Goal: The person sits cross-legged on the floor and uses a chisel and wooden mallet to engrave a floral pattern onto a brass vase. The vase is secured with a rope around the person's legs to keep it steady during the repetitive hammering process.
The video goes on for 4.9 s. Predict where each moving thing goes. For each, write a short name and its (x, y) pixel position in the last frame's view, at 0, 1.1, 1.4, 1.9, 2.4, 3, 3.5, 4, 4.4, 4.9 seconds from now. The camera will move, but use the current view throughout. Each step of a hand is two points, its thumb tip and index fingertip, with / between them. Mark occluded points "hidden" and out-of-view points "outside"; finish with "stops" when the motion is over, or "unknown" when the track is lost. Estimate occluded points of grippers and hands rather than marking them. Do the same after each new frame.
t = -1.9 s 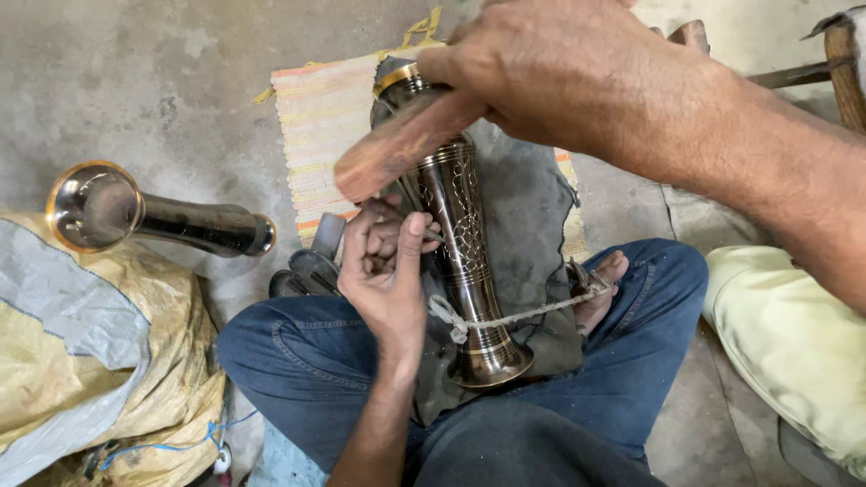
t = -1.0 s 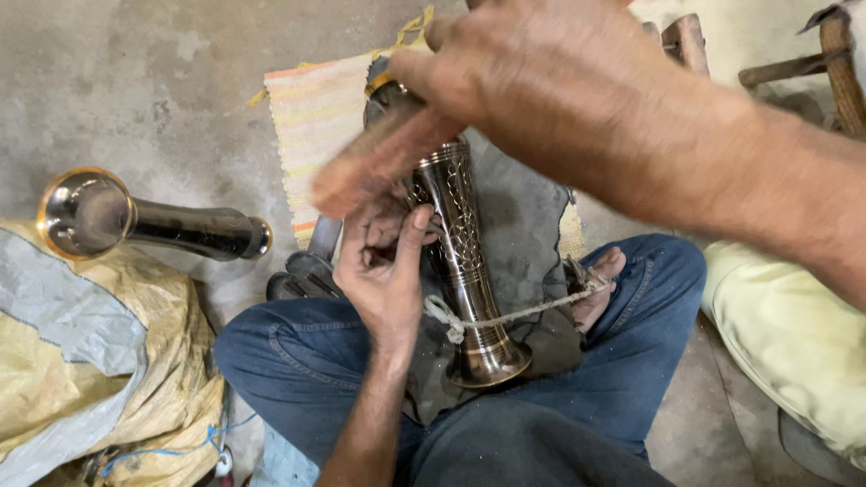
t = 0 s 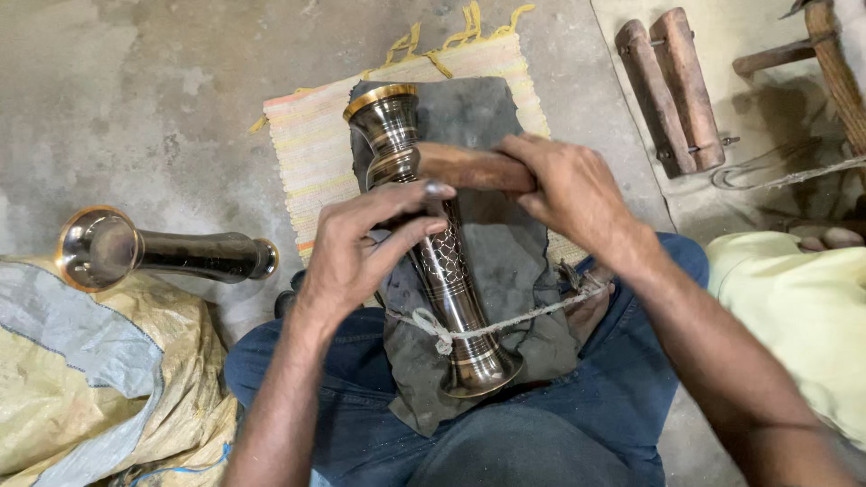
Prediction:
wooden mallet stick: (503, 172) (504, 119) (467, 103) (398, 96) (382, 107) (493, 104) (517, 137) (625, 176) (607, 190) (571, 122)
small metal chisel: (433, 199) (412, 195) (385, 207) (367, 217) (369, 227) (404, 203) (439, 179) (487, 209) (485, 203) (439, 183)
left hand: (441, 228)/(441, 195) (418, 222)/(405, 184) (393, 217)/(374, 190) (382, 222)/(365, 211) (384, 224)/(357, 230) (416, 215)/(391, 184) (448, 207)/(438, 166) (463, 236)/(483, 205) (471, 228)/(483, 190) (438, 213)/(431, 168)
right hand: (518, 182)/(498, 154) (510, 126)/(520, 103) (462, 111)/(444, 86) (405, 114)/(379, 80) (388, 110)/(353, 87) (484, 107)/(458, 81) (534, 156)/(536, 142) (570, 174)/(578, 183) (568, 178)/(602, 174) (543, 145)/(569, 120)

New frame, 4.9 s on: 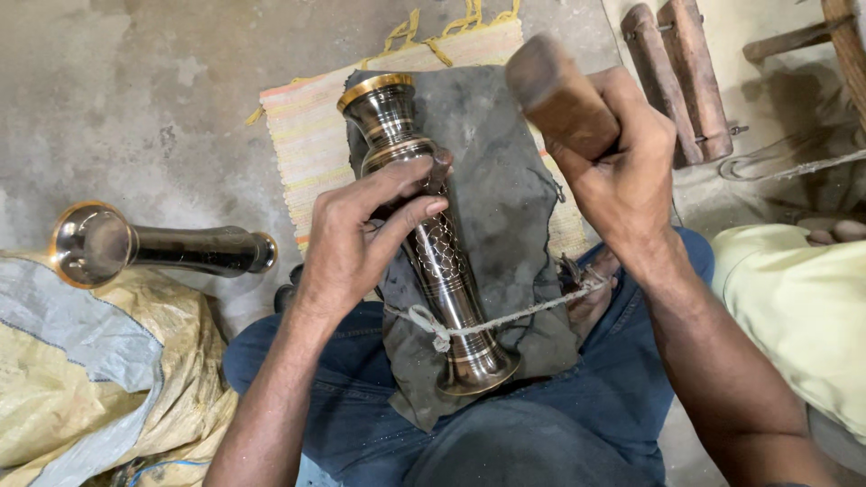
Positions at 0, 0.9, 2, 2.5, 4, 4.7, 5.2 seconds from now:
wooden mallet stick: (575, 111) (481, 84) (521, 102) (544, 132) (531, 112) (557, 106) (581, 137)
small metal chisel: (437, 179) (395, 189) (411, 185) (470, 161) (435, 167) (442, 171) (490, 167)
left hand: (437, 210)/(429, 163) (412, 200)/(385, 169) (424, 199)/(399, 170) (469, 196)/(458, 152) (445, 191)/(423, 156) (452, 190)/(428, 160) (487, 198)/(479, 155)
right hand: (546, 136)/(573, 109) (505, 114)/(499, 62) (517, 108)/(513, 77) (563, 152)/(564, 133) (550, 133)/(547, 90) (564, 123)/(556, 81) (545, 178)/(563, 151)

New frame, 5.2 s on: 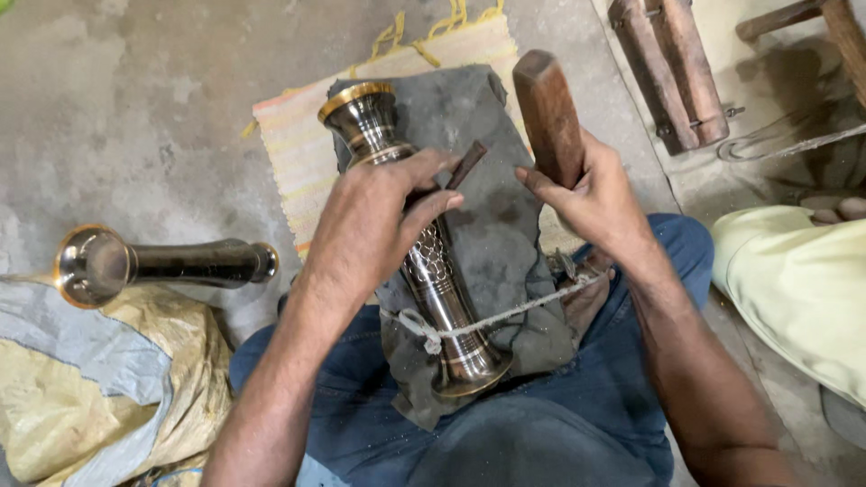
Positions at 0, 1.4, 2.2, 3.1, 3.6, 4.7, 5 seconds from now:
wooden mallet stick: (555, 135) (424, 145) (420, 126) (361, 119) (490, 139) (578, 208) (552, 208)
small metal chisel: (460, 173) (343, 238) (348, 229) (348, 237) (391, 208) (431, 241) (397, 221)
engraved brass vase: (418, 243) (419, 249) (417, 250) (401, 252) stops
left hand: (460, 204)/(449, 162) (352, 241)/(347, 225) (362, 231)/(337, 213) (359, 237)/(335, 221) (401, 223)/(392, 196) (416, 257)/(428, 225) (399, 242)/(398, 200)
right hand: (522, 179)/(539, 151) (384, 191)/(414, 121) (416, 173)/(430, 123) (351, 126)/(323, 111) (497, 142)/(491, 108) (539, 159)/(565, 159) (514, 174)/(537, 166)

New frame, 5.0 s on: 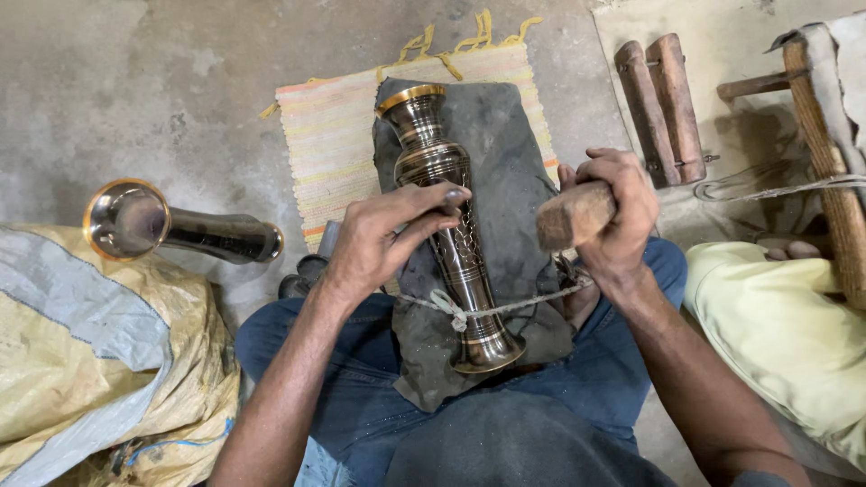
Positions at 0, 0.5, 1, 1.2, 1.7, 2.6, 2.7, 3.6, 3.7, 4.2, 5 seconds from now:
wooden mallet stick: (589, 212) (573, 225) (575, 246) (523, 184) (463, 147) (470, 129) (479, 128) (535, 131) (552, 142) (581, 221) (539, 176)
small metal chisel: (451, 204) (479, 243) (483, 255) (445, 237) (400, 218) (389, 233) (392, 236) (468, 173) (481, 182) (514, 214) (441, 201)
engraved brass vase: (451, 230) (451, 230) (451, 230) (451, 230) (438, 239) (431, 238) stops
left hand: (449, 225)/(456, 184) (446, 248)/(484, 224) (436, 255)/(481, 232) (431, 239)/(438, 215) (417, 220)/(390, 199) (405, 228)/(373, 216) (405, 225)/(377, 219) (474, 200)/(462, 158) (486, 208)/(481, 165) (498, 234)/(519, 212) (449, 209)/(438, 183)
right hand: (555, 178)/(584, 172) (557, 182)/(574, 186) (550, 186)/(574, 185) (491, 168)/(516, 122) (430, 181)/(444, 125) (455, 131)/(428, 102) (461, 136)/(447, 117) (551, 165)/(557, 127) (555, 173)/(568, 140) (561, 202)/(577, 204) (540, 178)/(551, 159)

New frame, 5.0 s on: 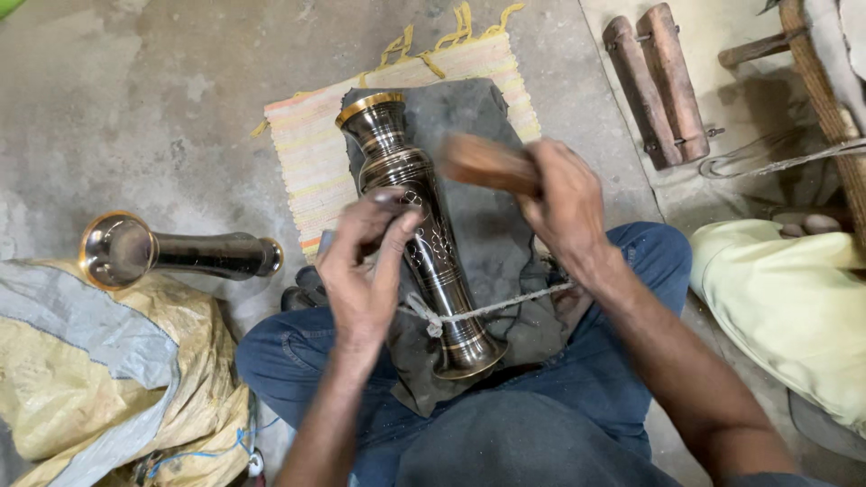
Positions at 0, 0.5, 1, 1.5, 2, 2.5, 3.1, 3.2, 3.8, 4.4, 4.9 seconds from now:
wooden mallet stick: (514, 172) (464, 114) (467, 131) (507, 124) (554, 181) (549, 231) (549, 252) (561, 252) (573, 217) (544, 213) (485, 173)
small metal chisel: (399, 210) (378, 230) (384, 236) (429, 191) (471, 197) (486, 225) (486, 240) (485, 238) (470, 200) (473, 220) (395, 220)
left hand: (408, 217)/(394, 192) (395, 229)/(367, 229) (399, 228)/(382, 227) (440, 214)/(424, 182) (467, 223)/(471, 187) (475, 246)/(495, 218) (472, 253)/(490, 232) (477, 255)/(497, 231) (459, 226)/(468, 187) (462, 240)/(479, 208) (411, 230)/(383, 206)
right hand: (516, 173)/(524, 154) (453, 105)/(446, 87) (452, 135)/(432, 113) (518, 157)/(529, 124) (543, 200)/(550, 187) (530, 217)/(546, 210) (534, 223)/(552, 220) (537, 219)/(557, 218) (544, 211)/(565, 205) (544, 213)/(553, 197) (509, 188)/(490, 154)

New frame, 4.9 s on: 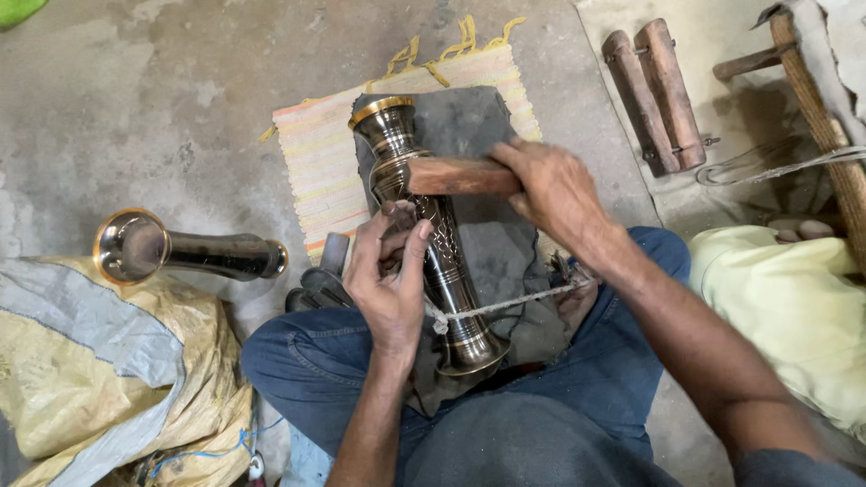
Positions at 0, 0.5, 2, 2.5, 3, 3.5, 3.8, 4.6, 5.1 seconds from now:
wooden mallet stick: (494, 177) (482, 134) (556, 230) (538, 196) (451, 139) (487, 141) (458, 138) (526, 152) (569, 169)
small metal chisel: (407, 219) (403, 224) (494, 228) (429, 213) (406, 233) (410, 233) (412, 228) (451, 213) (481, 211)
left hand: (423, 230)/(395, 206) (416, 228)/(387, 216) (491, 246)/(507, 217) (439, 226)/(426, 191) (419, 236)/(395, 216) (422, 234)/(398, 220) (424, 234)/(399, 214) (459, 231)/(438, 196) (482, 236)/(479, 200)
right hand: (517, 192)/(498, 158) (479, 134)/(450, 103) (546, 221)/(562, 214) (538, 206)/(547, 191) (476, 151)/(461, 118) (484, 138)/(462, 117) (478, 152)/(464, 115) (536, 183)/(544, 159) (540, 198)/(553, 171)

